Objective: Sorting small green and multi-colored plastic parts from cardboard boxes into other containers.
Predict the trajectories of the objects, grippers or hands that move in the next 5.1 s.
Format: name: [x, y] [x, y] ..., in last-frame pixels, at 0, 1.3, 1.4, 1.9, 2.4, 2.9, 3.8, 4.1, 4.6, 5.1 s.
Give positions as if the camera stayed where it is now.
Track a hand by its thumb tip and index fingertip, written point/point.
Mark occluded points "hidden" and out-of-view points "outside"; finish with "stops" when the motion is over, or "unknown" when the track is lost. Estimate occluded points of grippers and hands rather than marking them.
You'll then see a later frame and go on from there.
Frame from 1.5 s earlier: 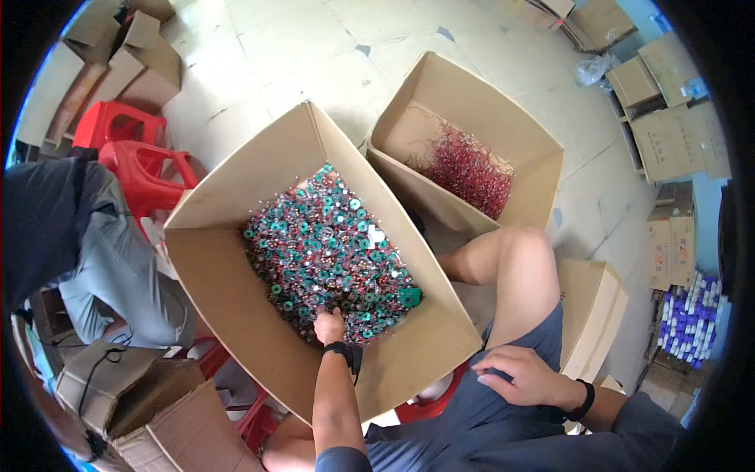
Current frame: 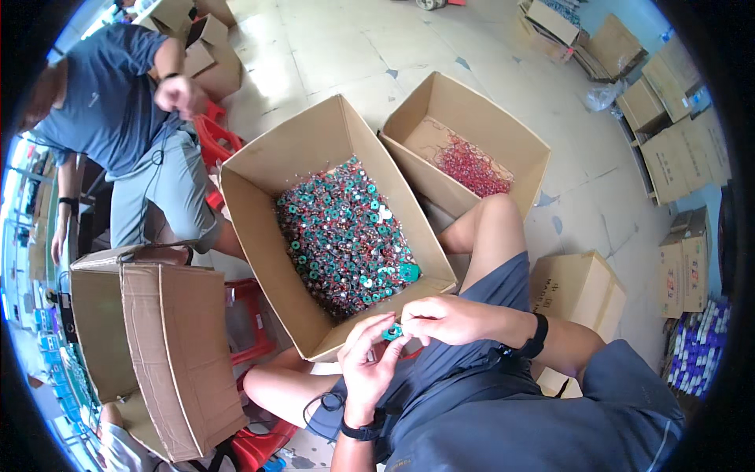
left hand: [407, 338]/[385, 309] [401, 347]/[372, 338] [399, 346]/[369, 341] [400, 342]/[372, 342] [411, 342]/[385, 325] [391, 333]/[369, 324] [374, 337]/[352, 339] [375, 338]/[352, 341] [377, 339]/[352, 346] [373, 332]/[358, 345]
right hand: [407, 329]/[410, 337] [403, 330]/[410, 326] [401, 327]/[409, 328] [396, 321]/[401, 325] [407, 311]/[417, 312] [392, 309]/[396, 306] [377, 311]/[386, 309] [378, 312]/[387, 310] [376, 310]/[382, 304] [380, 303]/[390, 303]

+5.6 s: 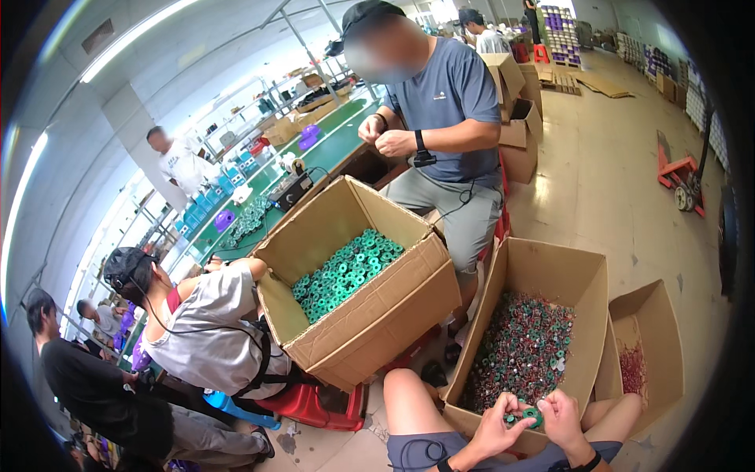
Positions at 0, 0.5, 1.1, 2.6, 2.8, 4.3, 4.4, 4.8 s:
green round plastic part: [532, 418] [531, 417] [531, 417] [352, 267] hidden hidden hidden hidden
left hand: [532, 415]/[515, 408] [531, 417]/[512, 409] [530, 417]/[512, 410] [359, 274]/[350, 251] [335, 224]/[328, 211] [485, 319]/[490, 312] [504, 322]/[507, 316] [552, 313]/[554, 307]
right hand: [540, 404]/[544, 410] [537, 406]/[542, 413] [540, 404]/[544, 411] [564, 396]/[566, 403] [559, 399]/[562, 406] [641, 357]/[644, 362] [602, 378]/[603, 381] [558, 383]/[564, 377]

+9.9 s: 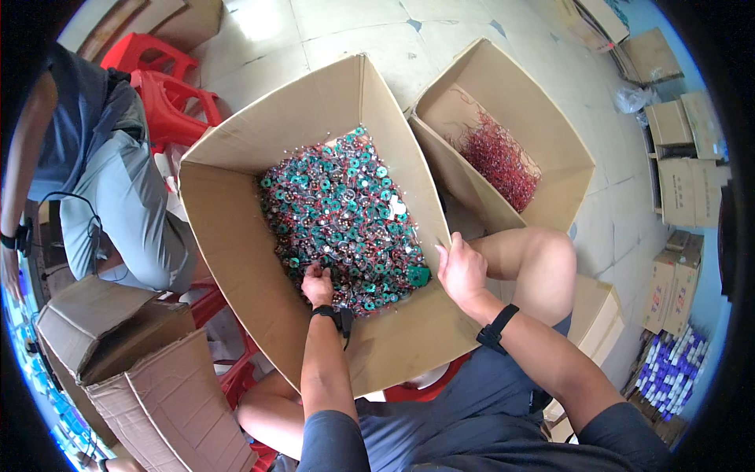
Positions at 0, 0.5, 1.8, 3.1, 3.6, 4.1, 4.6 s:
green round plastic part with wires: hidden hidden hidden [417, 409] [415, 425] [474, 412] [510, 431]
left hand: [324, 269]/[318, 265] [327, 268]/[324, 265] [372, 460]/[357, 452] [423, 415]/[401, 411] [419, 421]/[397, 422] [471, 414]/[457, 411] [391, 333]/[391, 335]
right hand: [439, 248]/[452, 245] [444, 250]/[456, 248] [427, 400]/[423, 384] [414, 408]/[409, 390] [418, 436]/[407, 420] [488, 409]/[483, 407] [516, 430]/[513, 423]

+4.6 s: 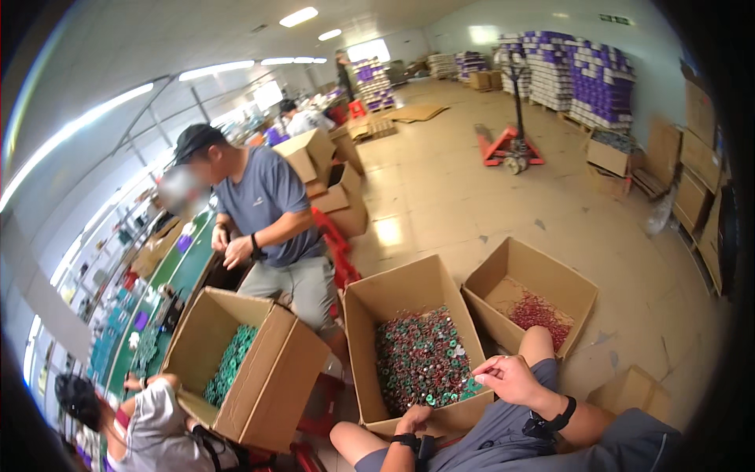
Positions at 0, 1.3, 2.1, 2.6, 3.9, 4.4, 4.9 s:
green round plastic part with wires: [475, 383] [434, 386] [445, 383] [447, 384] [433, 386] stops
left hand: [431, 408]/[431, 414] [431, 393]/[431, 377] [452, 385]/[440, 372] [450, 383]/[439, 371] [439, 384]/[415, 376] [444, 388]/[419, 382] [446, 390]/[418, 382]
right hand: [477, 378]/[475, 375] [444, 377]/[437, 374] [446, 374]/[449, 375] [447, 371]/[452, 374] [436, 374]/[442, 376] stops

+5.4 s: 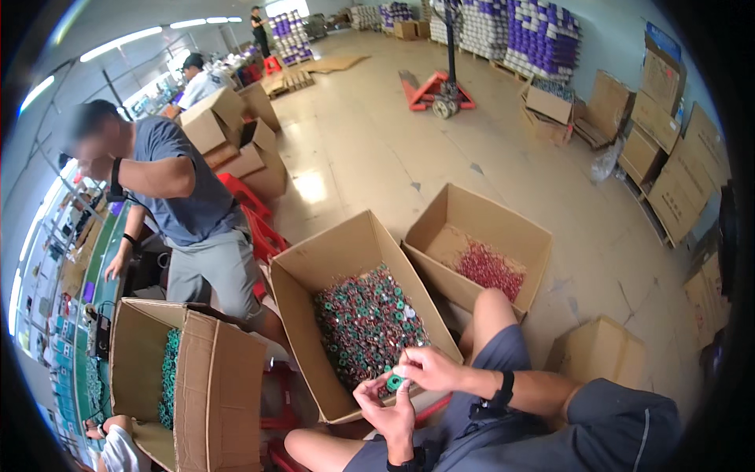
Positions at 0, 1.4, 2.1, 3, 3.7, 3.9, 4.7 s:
green round plastic part with wires: [395, 382] [393, 379] [382, 374] [390, 371] [393, 379] [393, 380] [386, 384]

